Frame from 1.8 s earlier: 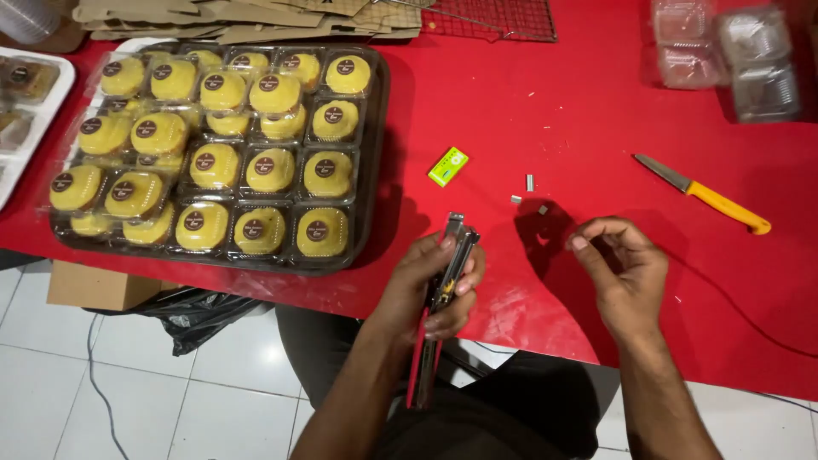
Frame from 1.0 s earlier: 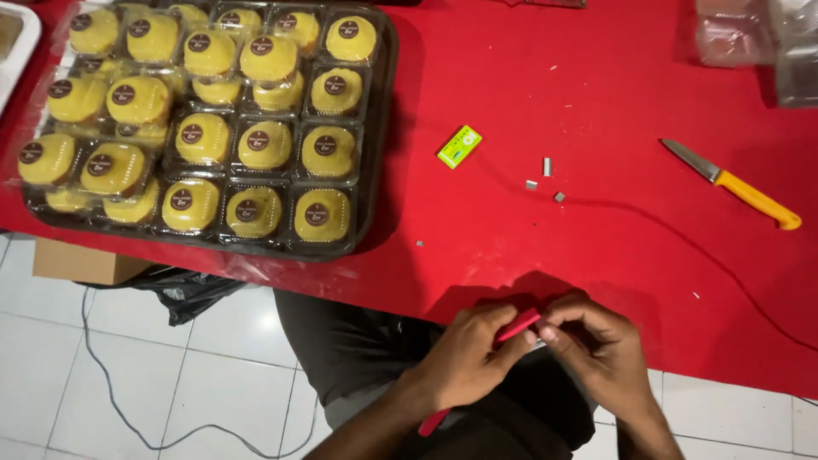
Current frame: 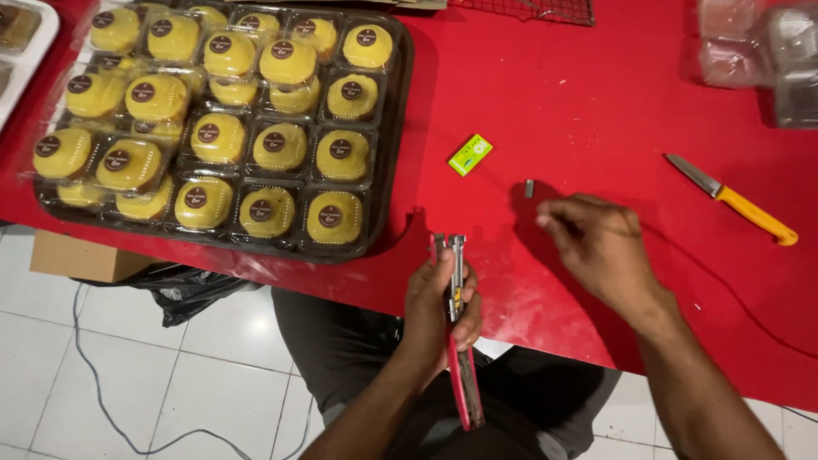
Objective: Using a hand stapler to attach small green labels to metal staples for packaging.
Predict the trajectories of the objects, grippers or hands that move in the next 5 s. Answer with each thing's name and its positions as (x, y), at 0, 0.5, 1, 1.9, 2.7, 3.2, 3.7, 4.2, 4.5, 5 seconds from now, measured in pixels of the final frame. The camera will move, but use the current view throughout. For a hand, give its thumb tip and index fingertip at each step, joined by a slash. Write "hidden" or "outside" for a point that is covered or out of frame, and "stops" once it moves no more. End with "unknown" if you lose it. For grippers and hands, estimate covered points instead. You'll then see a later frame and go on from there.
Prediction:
red and metal hand stapler: (456, 326) (489, 322) (493, 326) (496, 325) (498, 323) (499, 323) (502, 324) (505, 326) (507, 329) (506, 302)
left hand: (448, 250)/(464, 274) (466, 249)/(485, 281) (476, 258)/(499, 282) (472, 255)/(504, 290) (476, 263)/(501, 281) (476, 266)/(496, 283) (474, 271)/(487, 263) (483, 254)/(508, 281) (488, 261)/(507, 282) (527, 261)/(522, 259)
right hand: (547, 221)/(537, 211) (491, 282)/(493, 277) (493, 294)/(508, 286) (486, 293)/(508, 285) (492, 292)/(513, 291) (489, 289)/(512, 291) (494, 293)/(510, 298) (506, 293)/(506, 287) (510, 296)/(514, 290) (525, 282)/(534, 266)

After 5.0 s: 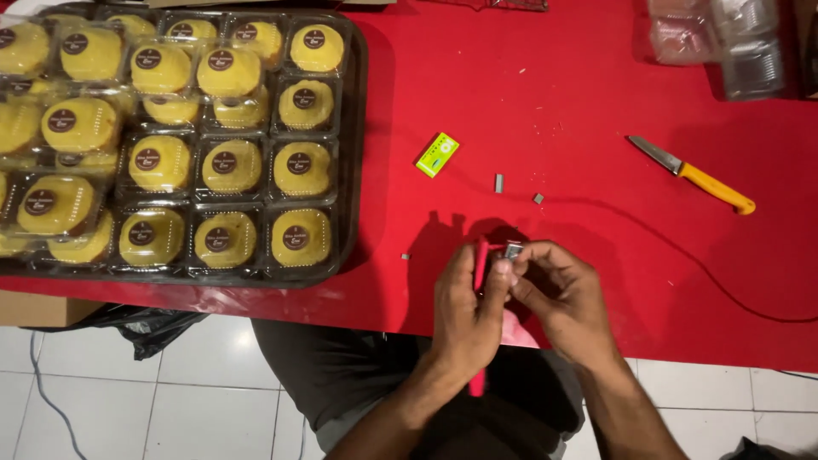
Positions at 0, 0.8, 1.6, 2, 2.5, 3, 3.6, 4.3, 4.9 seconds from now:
red and metal hand stapler: (488, 307) (462, 295) (462, 301) (466, 300) (466, 302) (466, 301) (494, 325) (495, 321) (502, 299)
left hand: (505, 263)/(500, 260) (466, 232)/(474, 236) (460, 234)/(470, 240) (466, 234)/(474, 240) (465, 237)/(475, 242) (463, 235)/(472, 244) (458, 268)/(482, 275) (467, 267)/(488, 270) (509, 261)/(509, 271)
right hand: (505, 282)/(513, 265) (539, 254)/(507, 222) (522, 260)/(508, 241) (522, 269)/(514, 251) (532, 262)/(534, 242) (544, 266)/(546, 240) (489, 294)/(517, 275) (496, 280)/(521, 270) (513, 284)/(547, 268)

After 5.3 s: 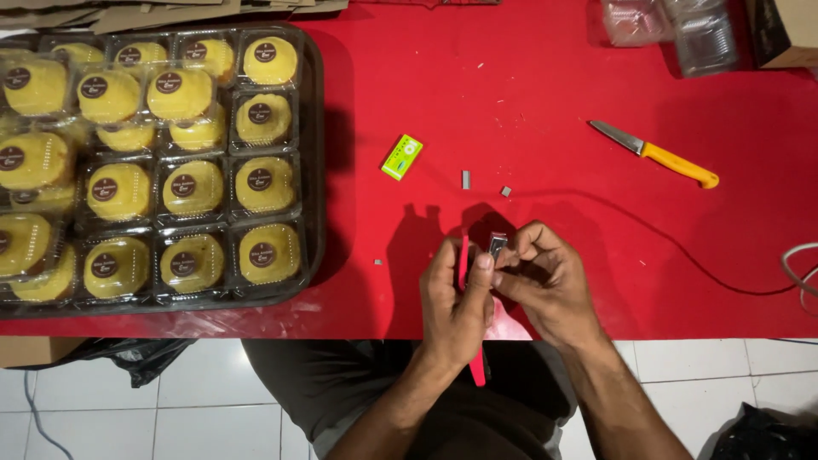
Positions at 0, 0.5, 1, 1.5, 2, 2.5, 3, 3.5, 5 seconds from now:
red and metal hand stapler: (478, 300) (505, 264) (458, 288) (451, 291) (448, 292) (445, 300) (466, 318) (461, 313) (464, 320)
left hand: (485, 255)/(490, 266) (507, 275)/(495, 246) (473, 236)/(478, 243) (461, 237)/(468, 245) (458, 238)/(464, 247) (420, 238)/(441, 254) (428, 268)/(453, 273) (427, 269)/(442, 266) (434, 251)/(460, 288)
right hand: (484, 280)/(517, 256) (510, 264)/(504, 264) (532, 238)/(501, 231) (507, 254)/(501, 238) (508, 273)/(501, 257) (502, 272)/(498, 253) (465, 286)/(499, 258) (454, 282)/(492, 264) (514, 284)/(517, 267)

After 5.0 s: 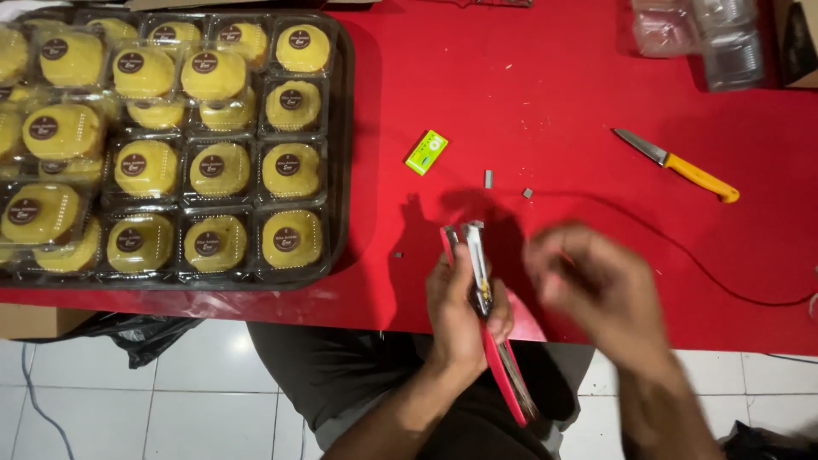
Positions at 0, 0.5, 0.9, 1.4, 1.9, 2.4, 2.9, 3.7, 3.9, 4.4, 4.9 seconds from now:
red and metal hand stapler: (487, 317) (466, 288) (460, 294) (459, 297) (460, 298) (459, 297) (458, 302) (480, 319) (478, 319) (484, 325) (476, 323)
short strip of metal staples: hidden (494, 215) (505, 236) (503, 243) (501, 251) (499, 259) (497, 267) hidden hidden hidden hidden
left hand: (460, 247)/(483, 285) (479, 228)/(480, 241) (456, 226)/(468, 239) (455, 230)/(468, 242) (459, 230)/(468, 243) (457, 228)/(467, 241) (429, 242)/(456, 262) (443, 268)/(466, 275) (447, 268)/(470, 276) (444, 253)/(476, 275) (444, 253)/(466, 271)
right hand: (543, 282)/(545, 267) (522, 228)/(514, 207) (524, 246)/(506, 226) (507, 248)/(501, 235) (507, 266)/(503, 242) (502, 291)/(499, 279) (506, 280)/(498, 260) (470, 286)/(499, 267) (468, 283)/(496, 268) (462, 283)/(484, 266) (518, 269)/(530, 264)

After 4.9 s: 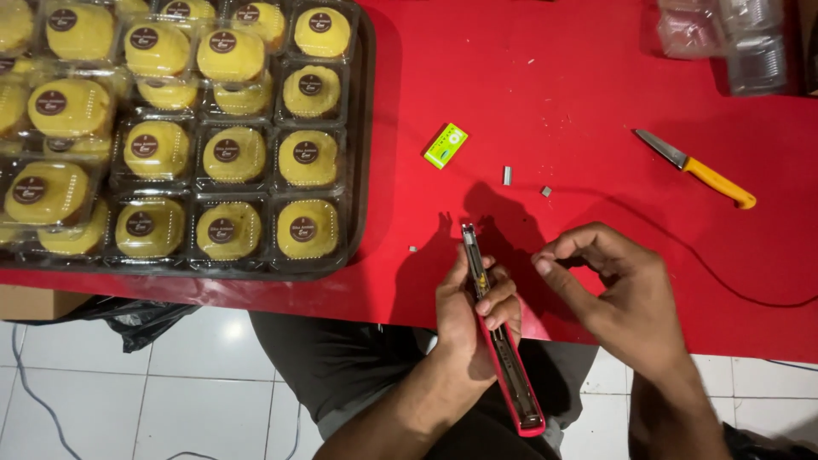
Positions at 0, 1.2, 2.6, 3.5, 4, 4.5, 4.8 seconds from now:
red and metal hand stapler: (493, 319) (434, 347) (461, 338) (471, 346) (483, 354) (494, 359) (495, 359)
left hand: (462, 247)/(485, 267) (381, 266)/(416, 285) (424, 268)/(447, 285) (435, 266)/(462, 287) (458, 268)/(488, 291) (476, 272)/(506, 289) (477, 272)/(503, 291)
right hand: (543, 266)/(557, 261) (444, 260)/(441, 255) (536, 257)/(527, 255) (500, 284)/(511, 280) (501, 303)/(525, 295) (497, 302)/(531, 292) (492, 299)/(531, 289)

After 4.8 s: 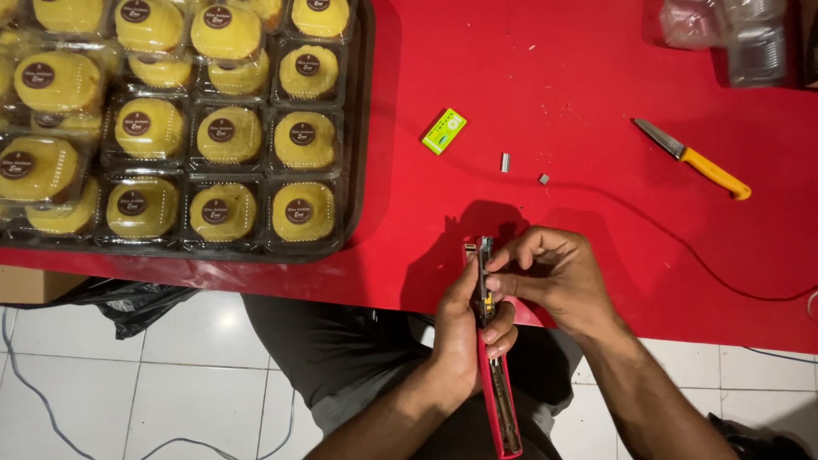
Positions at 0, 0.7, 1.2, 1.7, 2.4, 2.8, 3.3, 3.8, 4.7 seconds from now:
red and metal hand stapler: (491, 342) (491, 342) (491, 341) (477, 323) (498, 314) (504, 315) (503, 316) (503, 312) (453, 273)
left hand: (474, 256)/(500, 276) (475, 256)/(502, 273) (475, 254)/(502, 284) (454, 242)/(471, 270) (474, 244)/(495, 281) (481, 254)/(505, 286) (476, 255)/(506, 287) (483, 258)/(503, 281) (457, 204)/(465, 236)
right hand: (489, 283)/(528, 273) (491, 284)/(530, 271) (491, 283)/(531, 273) (525, 420)/(515, 352) (520, 378)/(524, 326) (532, 372)/(533, 313) (531, 372)/(530, 313) (533, 349)/(540, 302) (506, 331)/(510, 328)

